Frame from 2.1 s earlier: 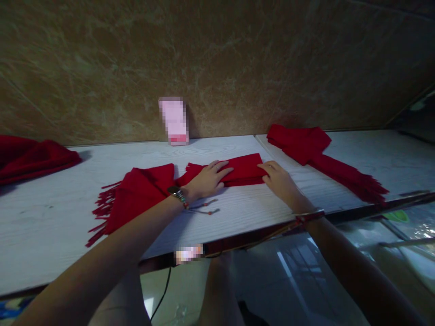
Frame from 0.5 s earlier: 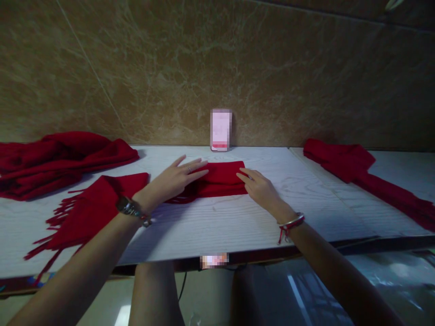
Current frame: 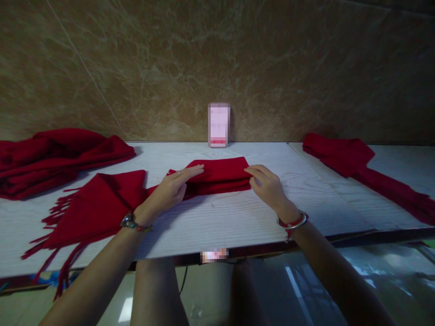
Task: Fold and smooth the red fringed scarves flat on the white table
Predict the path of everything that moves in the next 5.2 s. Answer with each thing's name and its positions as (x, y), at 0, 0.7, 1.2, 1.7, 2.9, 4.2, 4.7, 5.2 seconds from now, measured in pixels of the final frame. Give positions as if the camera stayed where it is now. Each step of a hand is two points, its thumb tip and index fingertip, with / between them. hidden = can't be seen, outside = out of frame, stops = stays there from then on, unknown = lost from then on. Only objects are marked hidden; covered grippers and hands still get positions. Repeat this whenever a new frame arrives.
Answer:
left hand: (184, 182)/(205, 172) (194, 192)/(207, 186) (207, 188)/(209, 181) (200, 187)/(210, 181) (211, 191)/(211, 174) (210, 194)/(211, 174) (209, 194)/(211, 174) (201, 185)/(207, 172)
right hand: (253, 176)/(239, 172) (245, 187)/(235, 181) (250, 179)/(235, 175) (249, 181)/(234, 176) (222, 172)/(215, 162) (238, 167)/(228, 157) (247, 161)/(240, 152) (224, 178)/(219, 166)

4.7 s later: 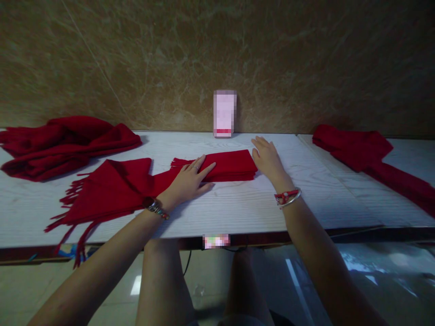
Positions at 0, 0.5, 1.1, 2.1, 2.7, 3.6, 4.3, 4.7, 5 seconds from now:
red fringed scarf: (163, 179) (162, 179) (158, 174) (162, 174) (223, 168) (223, 167) (222, 164) (219, 169) (218, 169)
left hand: (212, 183)/(214, 164) (204, 174)/(210, 162) (186, 166)/(204, 162) (205, 178)/(209, 162) (212, 184)/(217, 174) (161, 149)/(163, 144) (164, 148)/(163, 136) (167, 151)/(163, 138) (175, 159)/(174, 143)
right hand: (252, 151)/(244, 142) (228, 168)/(222, 156) (226, 175)/(217, 163) (223, 180)/(216, 163) (278, 176)/(270, 162) (210, 181)/(204, 165) (210, 183)/(200, 167) (211, 179)/(204, 164) (213, 178)/(204, 167)

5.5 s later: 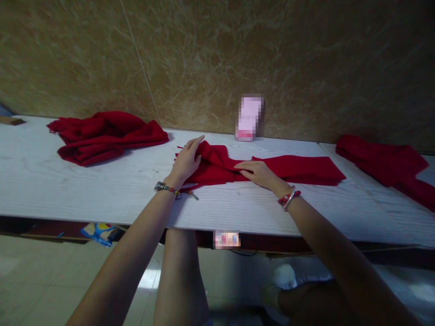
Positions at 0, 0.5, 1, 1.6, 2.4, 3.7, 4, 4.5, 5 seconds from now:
red fringed scarf: (238, 171) (237, 173) (237, 172) (237, 173) (234, 169) (216, 171) (218, 170) (234, 174) (247, 165)
left hand: (198, 156)/(204, 137) (200, 153)/(201, 136) (199, 151)/(197, 136) (184, 150)/(182, 133) (189, 160)/(186, 143) (122, 168)/(120, 162) (161, 163)/(159, 151) (207, 167)/(205, 154) (230, 160)/(226, 150)
right hand: (240, 170)/(230, 169) (239, 171)/(230, 170) (238, 171)/(229, 170) (234, 181)/(225, 167) (236, 169)/(229, 170) (237, 176)/(229, 169) (263, 156)/(258, 146) (305, 172)/(296, 162) (287, 149)/(284, 147)

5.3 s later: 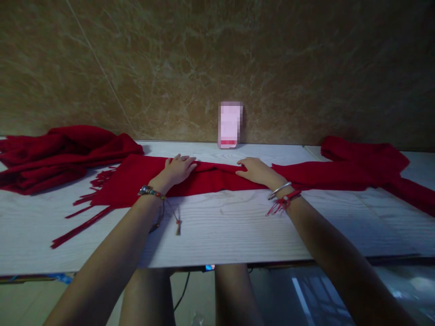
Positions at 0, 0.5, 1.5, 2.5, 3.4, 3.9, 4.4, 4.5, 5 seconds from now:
red fringed scarf: (223, 177) (218, 177) (225, 179) (226, 179) (236, 179) stops
left hand: (194, 165)/(195, 161) (177, 162)/(182, 160) (209, 188)/(218, 176) (221, 195)/(220, 179) (226, 184)/(225, 174) (225, 192)/(227, 180) (225, 189)/(228, 180) (225, 189)/(228, 180) (223, 194)/(228, 182)
right hand: (237, 172)/(236, 166) (246, 171)/(241, 169) (241, 179)/(234, 183) (233, 183)/(231, 170) (250, 171)/(246, 160) (250, 183)/(245, 170) (253, 185)/(242, 183) (255, 182)/(244, 182) (252, 186)/(244, 183)

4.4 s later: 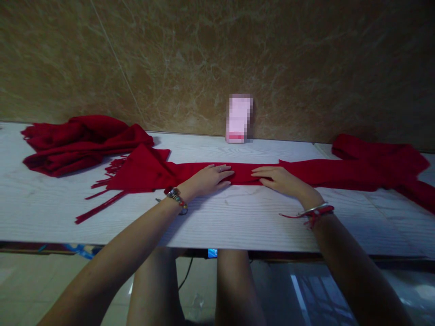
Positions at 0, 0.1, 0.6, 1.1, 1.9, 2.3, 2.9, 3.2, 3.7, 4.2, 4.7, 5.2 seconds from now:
right hand: (259, 179)/(248, 177) (260, 176)/(249, 176) (258, 180)/(249, 177) (250, 177)/(243, 164) (285, 173)/(286, 163) (283, 173)/(291, 164) (247, 182)/(243, 168) (246, 186)/(236, 177) (248, 187)/(240, 174) (250, 185)/(244, 171) (252, 184)/(250, 169) (249, 188)/(242, 174)

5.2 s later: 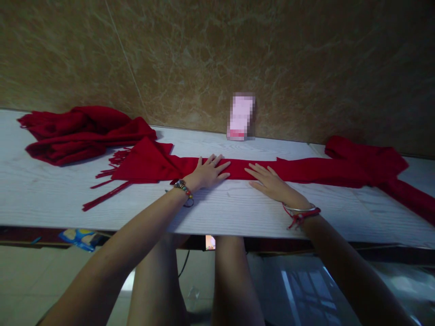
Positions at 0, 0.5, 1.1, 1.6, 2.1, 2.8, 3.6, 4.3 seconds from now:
red fringed scarf: (238, 169) (238, 169) (242, 168) (241, 169) (242, 169) (246, 169) (244, 171) (247, 169)
left hand: (229, 174)/(229, 163) (224, 174)/(228, 165) (233, 181)/(235, 168) (230, 185)/(236, 178) (233, 182)/(234, 168) (236, 190)/(241, 180) (245, 165)/(246, 161) (250, 158)/(251, 156)
right hand: (249, 183)/(242, 170) (250, 180)/(246, 167) (256, 179)/(244, 171) (251, 182)/(242, 173) (255, 178)/(247, 168) (262, 176)/(255, 167) (266, 179)/(253, 176) (263, 170)/(259, 176)

